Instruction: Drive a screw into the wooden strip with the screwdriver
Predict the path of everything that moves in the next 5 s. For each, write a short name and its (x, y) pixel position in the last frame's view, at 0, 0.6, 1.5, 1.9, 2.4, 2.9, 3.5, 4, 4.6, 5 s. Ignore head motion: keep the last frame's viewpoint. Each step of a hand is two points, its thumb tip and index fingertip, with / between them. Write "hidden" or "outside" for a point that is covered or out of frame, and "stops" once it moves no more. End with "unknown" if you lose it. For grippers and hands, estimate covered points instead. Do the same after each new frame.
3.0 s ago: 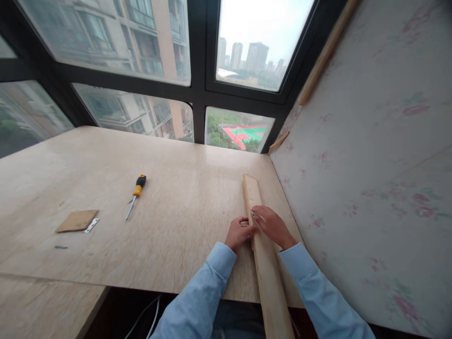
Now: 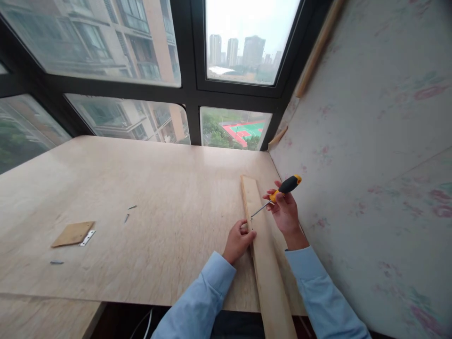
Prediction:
yellow and black screwdriver: (276, 196) (275, 202) (278, 202) (275, 201) (275, 201) (274, 204) (276, 204) (273, 205) (277, 205) (282, 206)
right hand: (277, 194)/(277, 186) (273, 204)/(274, 194) (283, 200)/(276, 191) (280, 200)/(274, 191) (279, 200)/(274, 191) (272, 204)/(277, 196) (268, 207)/(275, 199) (263, 209)/(269, 201) (266, 208)/(274, 201) (279, 209)/(278, 192)

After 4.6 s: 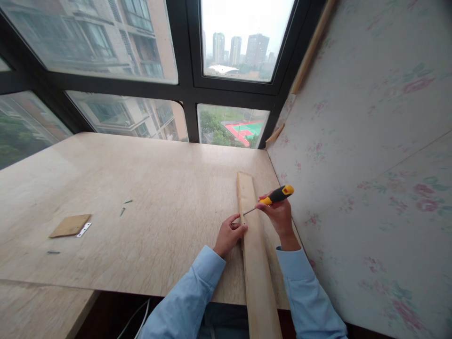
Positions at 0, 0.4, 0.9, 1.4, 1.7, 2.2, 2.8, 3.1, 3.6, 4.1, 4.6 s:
right hand: (257, 203)/(265, 197) (268, 204)/(268, 188) (268, 203)/(266, 189) (265, 204)/(266, 192) (267, 205)/(270, 195) (267, 206)/(268, 194) (269, 210)/(267, 196) (268, 200)/(269, 198) (274, 197)/(275, 196) (263, 202)/(264, 203) (255, 206)/(257, 207)

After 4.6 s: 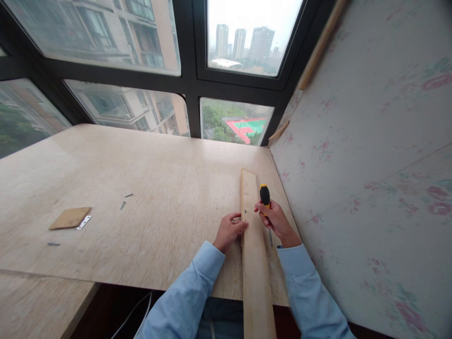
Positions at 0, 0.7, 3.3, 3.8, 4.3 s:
yellow and black screwdriver: (266, 206) (256, 208) (118, 197) (144, 198) (132, 202)
long wooden strip: (254, 242) (253, 244) (241, 213) stops
small metal screw: (245, 212) (246, 214) (102, 221) stops
right hand: (257, 204)/(259, 205) (247, 212)/(250, 211) (116, 196)/(127, 199) (143, 195)/(153, 197) (140, 197)/(158, 203)

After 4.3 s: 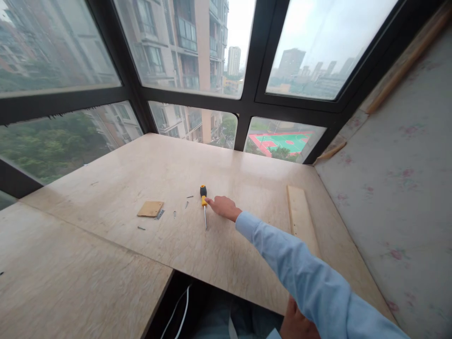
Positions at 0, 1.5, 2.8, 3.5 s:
long wooden strip: (303, 233) (268, 241) (202, 224) (208, 221)
left hand: outside/(340, 317) outside/(262, 279) (190, 288)/(175, 270) (204, 285)/(180, 267)
right hand: (205, 198)/(214, 206) (258, 208)/(273, 200) (212, 202)/(216, 197) (220, 211)/(218, 208)

